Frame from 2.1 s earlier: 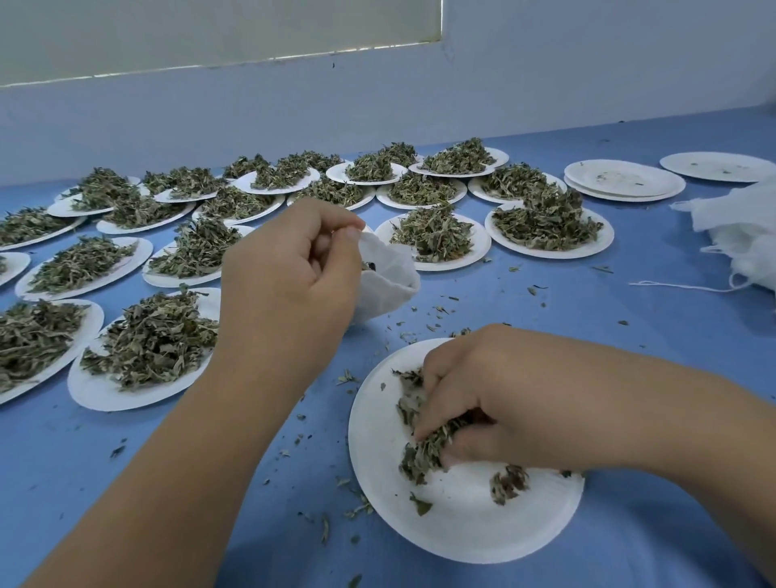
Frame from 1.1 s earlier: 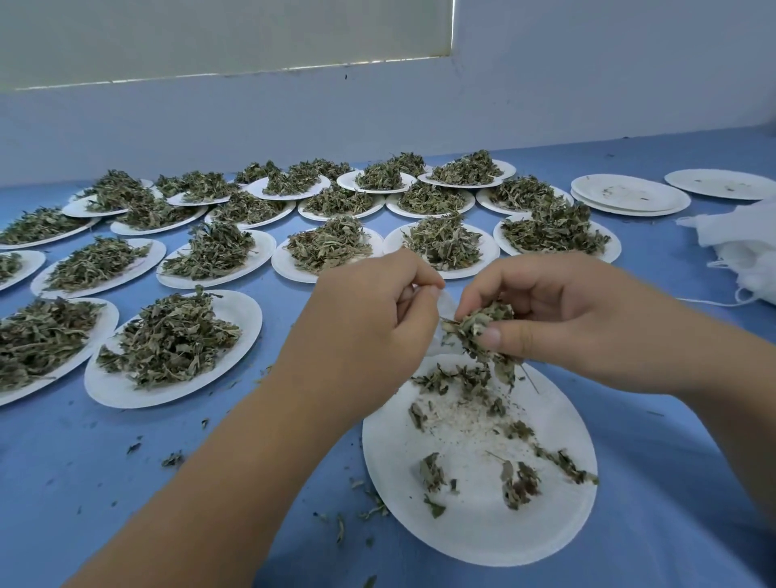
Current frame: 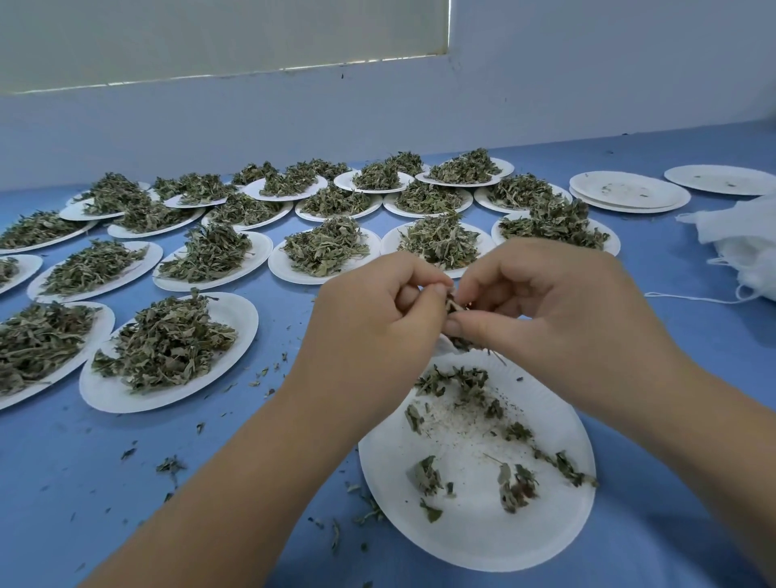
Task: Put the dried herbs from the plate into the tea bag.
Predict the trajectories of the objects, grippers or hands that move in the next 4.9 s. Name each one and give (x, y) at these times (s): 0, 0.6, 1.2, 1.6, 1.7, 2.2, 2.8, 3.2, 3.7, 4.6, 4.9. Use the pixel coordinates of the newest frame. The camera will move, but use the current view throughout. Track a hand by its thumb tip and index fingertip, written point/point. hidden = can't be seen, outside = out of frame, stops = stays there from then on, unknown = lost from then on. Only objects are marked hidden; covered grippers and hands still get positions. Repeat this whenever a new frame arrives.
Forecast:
white fabric tea bag: (444, 344) (427, 312) (454, 337) (427, 300) (417, 294) stops
clump of dried herbs: (458, 323) (444, 304) (437, 298) (432, 294) (422, 289) stops
clump of dried herbs: (468, 387) (468, 387) (468, 387) (468, 387) (468, 387) (484, 403) (493, 417) (485, 421) (491, 425) (489, 429) (483, 430)
left hand: (434, 288)/(460, 296) (414, 269)/(436, 276) (440, 281)/(464, 287) (402, 255)/(427, 259) (389, 246)/(413, 252) (380, 243)/(403, 247) (385, 247)/(408, 249) (390, 247)/(414, 254) (391, 248)/(416, 254) (389, 246)/(414, 250) (387, 245)/(411, 248)
right hand: (439, 328)/(453, 305) (472, 268)/(459, 251) (438, 317)/(441, 319) (474, 283)/(464, 285) (484, 318)/(462, 308) (474, 374)/(445, 385) (563, 492)/(527, 428) (493, 447)/(516, 417) (582, 509)/(578, 445) (454, 524)/(402, 396) (432, 504)/(395, 406)

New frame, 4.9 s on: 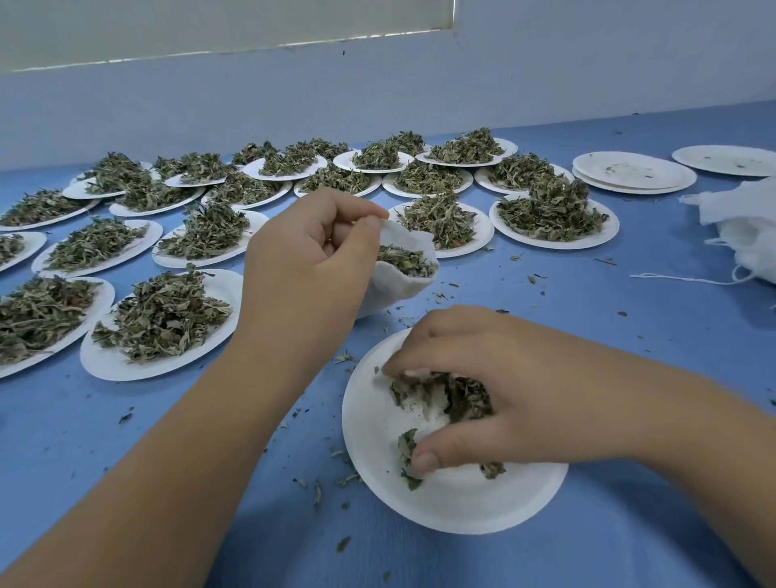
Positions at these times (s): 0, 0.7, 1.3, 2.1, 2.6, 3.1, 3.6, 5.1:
clump of dried herbs: (461, 399) (460, 424) (475, 412) (480, 403) (481, 407) (478, 406) (482, 404) (472, 347)
right hand: (406, 466)/(378, 376) (411, 456)/(390, 457) (444, 432)/(418, 455) (448, 419)/(431, 412) (475, 475)/(407, 391) (478, 505)/(415, 387) (477, 464)/(441, 381) (456, 378)/(451, 357)

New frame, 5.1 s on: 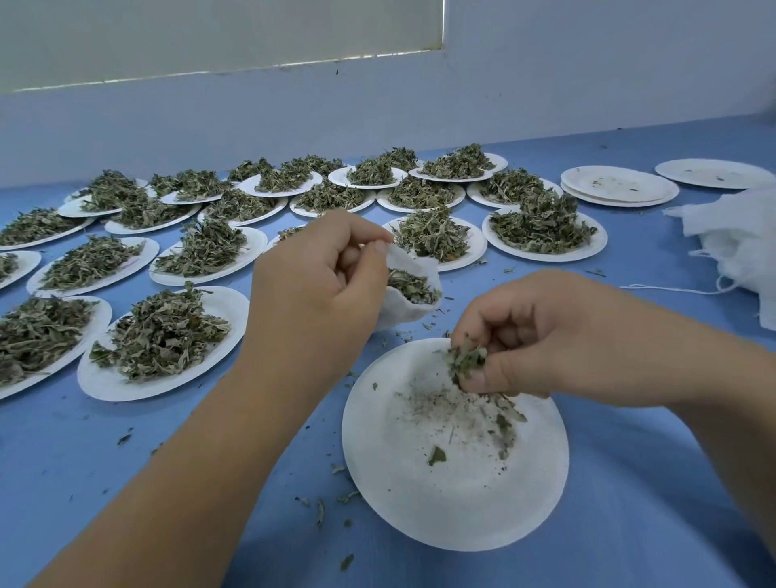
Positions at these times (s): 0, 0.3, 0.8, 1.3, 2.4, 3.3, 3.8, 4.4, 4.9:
white fabric tea bag: (407, 290) (415, 293) (416, 297) (407, 304) (404, 285) (425, 298) (428, 308) (396, 292) (399, 293)
clump of dried herbs: (469, 361) (462, 298) (420, 286) (415, 281) (405, 276) hidden hidden hidden hidden
left hand: (375, 244)/(396, 250) (385, 252)/(405, 259) (394, 259)/(413, 266) (392, 264)/(415, 271) (376, 241)/(396, 247) (411, 263)/(436, 267) (414, 263)/(436, 271) (374, 239)/(398, 243) (374, 240)/(397, 246)
right hand: (455, 392)/(450, 372) (447, 323)/(464, 315) (417, 290)/(424, 286) (398, 309)/(407, 280) (420, 226)/(408, 211) (394, 299)/(391, 290) (403, 304)/(410, 296) (431, 283)/(436, 312) (454, 381)/(409, 377)

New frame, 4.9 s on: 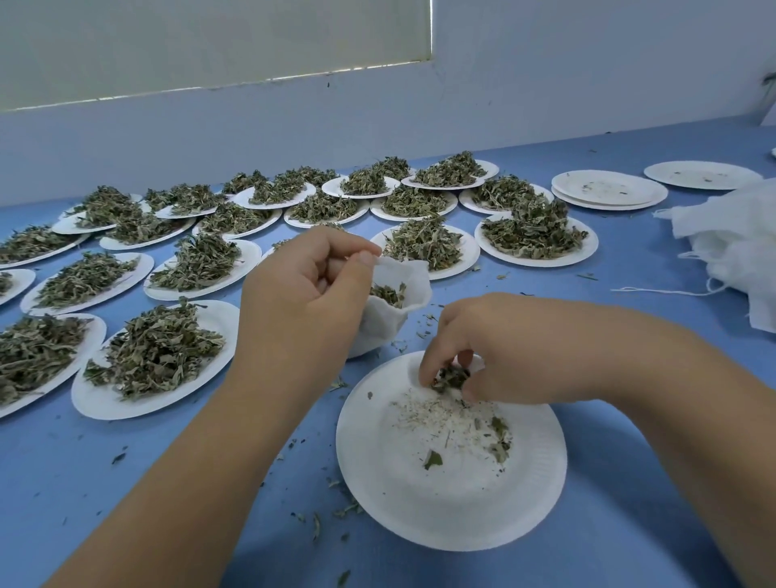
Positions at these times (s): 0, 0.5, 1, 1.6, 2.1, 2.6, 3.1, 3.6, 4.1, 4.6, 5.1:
white fabric tea bag: (390, 304) (393, 303) (394, 301) (394, 303) (405, 307) (401, 310) (407, 306) stops
small pinch of dried herbs: (451, 377) (439, 375) (435, 387) (436, 393) (430, 294) (406, 304) hidden hidden hidden hidden hidden
dried herb crumbs: (500, 439) (500, 439) (500, 439) (500, 439) (500, 439) (500, 439) (500, 439) (500, 442) (469, 458) (436, 475) (444, 384)
left hand: (364, 252)/(387, 259) (369, 255)/(389, 261) (369, 255)/(392, 258) (370, 254)/(391, 258) (382, 260)/(402, 265) (387, 264)/(407, 267) (382, 262)/(405, 265) (386, 265)/(412, 270) stops
right hand: (449, 390)/(404, 387) (412, 391)/(426, 379) (440, 371)/(429, 384) (433, 380)/(431, 387) (436, 306)/(433, 301) (408, 296)/(396, 289) (449, 351)/(470, 361) (490, 458)/(500, 428) (468, 448)/(459, 450) (430, 466)/(420, 467) (450, 399)/(441, 398)

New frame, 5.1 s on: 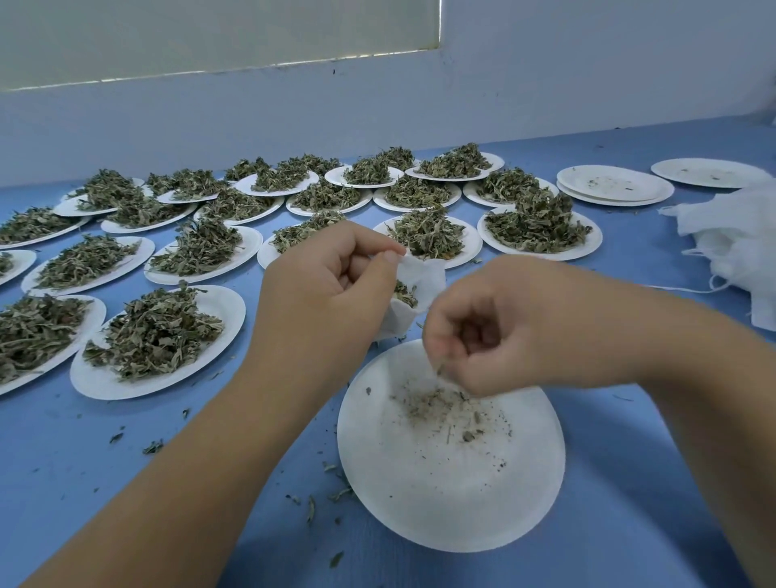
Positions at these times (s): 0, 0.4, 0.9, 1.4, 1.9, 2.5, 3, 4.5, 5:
white fabric tea bag: (411, 295) (393, 309) (403, 299) (410, 288) (409, 287) (408, 291) hidden (422, 325) (409, 256)
left hand: (388, 255)/(408, 258) (392, 258)/(416, 263) (388, 255)/(409, 257) (378, 246)/(401, 250) (384, 253)/(405, 255) (395, 259)/(418, 264) (438, 287)/(462, 289) (440, 279)/(467, 283) (447, 287)/(431, 217)
right hand: (447, 386)/(438, 385) (406, 304)/(404, 318) (413, 291)/(417, 304) (450, 443)/(444, 431) (437, 382)/(437, 385) (408, 309)/(406, 273) (405, 299)/(409, 305) (403, 302)/(402, 304) (430, 258)/(440, 258)

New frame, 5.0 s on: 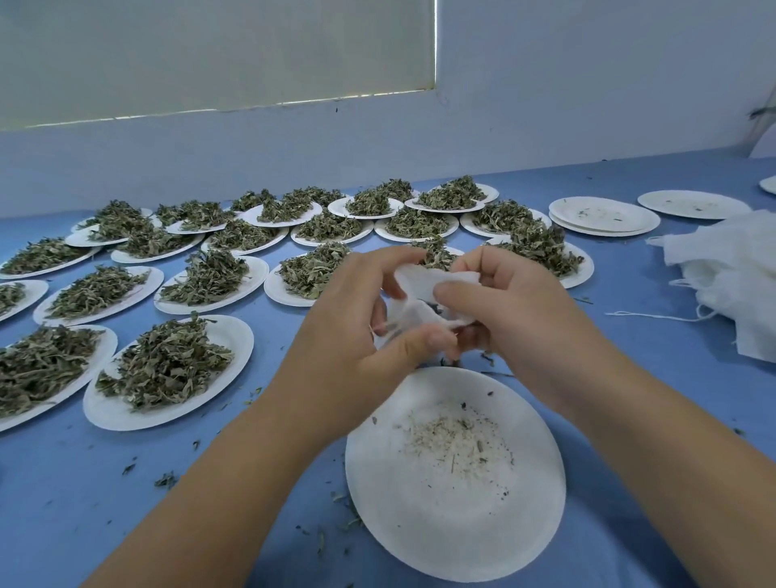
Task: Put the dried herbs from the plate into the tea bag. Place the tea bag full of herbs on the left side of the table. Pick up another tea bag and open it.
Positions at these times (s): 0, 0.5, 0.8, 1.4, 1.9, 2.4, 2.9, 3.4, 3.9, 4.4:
white fabric tea bag: (420, 306) (431, 278) (402, 252) outside hidden outside outside hidden hidden hidden
left hand: (450, 324)/(434, 259) (423, 335)/(412, 303) (410, 320)/(384, 278) (43, 368)/(45, 319) outside outside outside outside (179, 377)/(177, 395) (362, 410)/(358, 372)
right hand: (433, 293)/(442, 293) (446, 265)/(445, 262) (426, 286)/(420, 241) outside outside outside outside outside (291, 333)/(273, 348) (529, 391)/(530, 401)

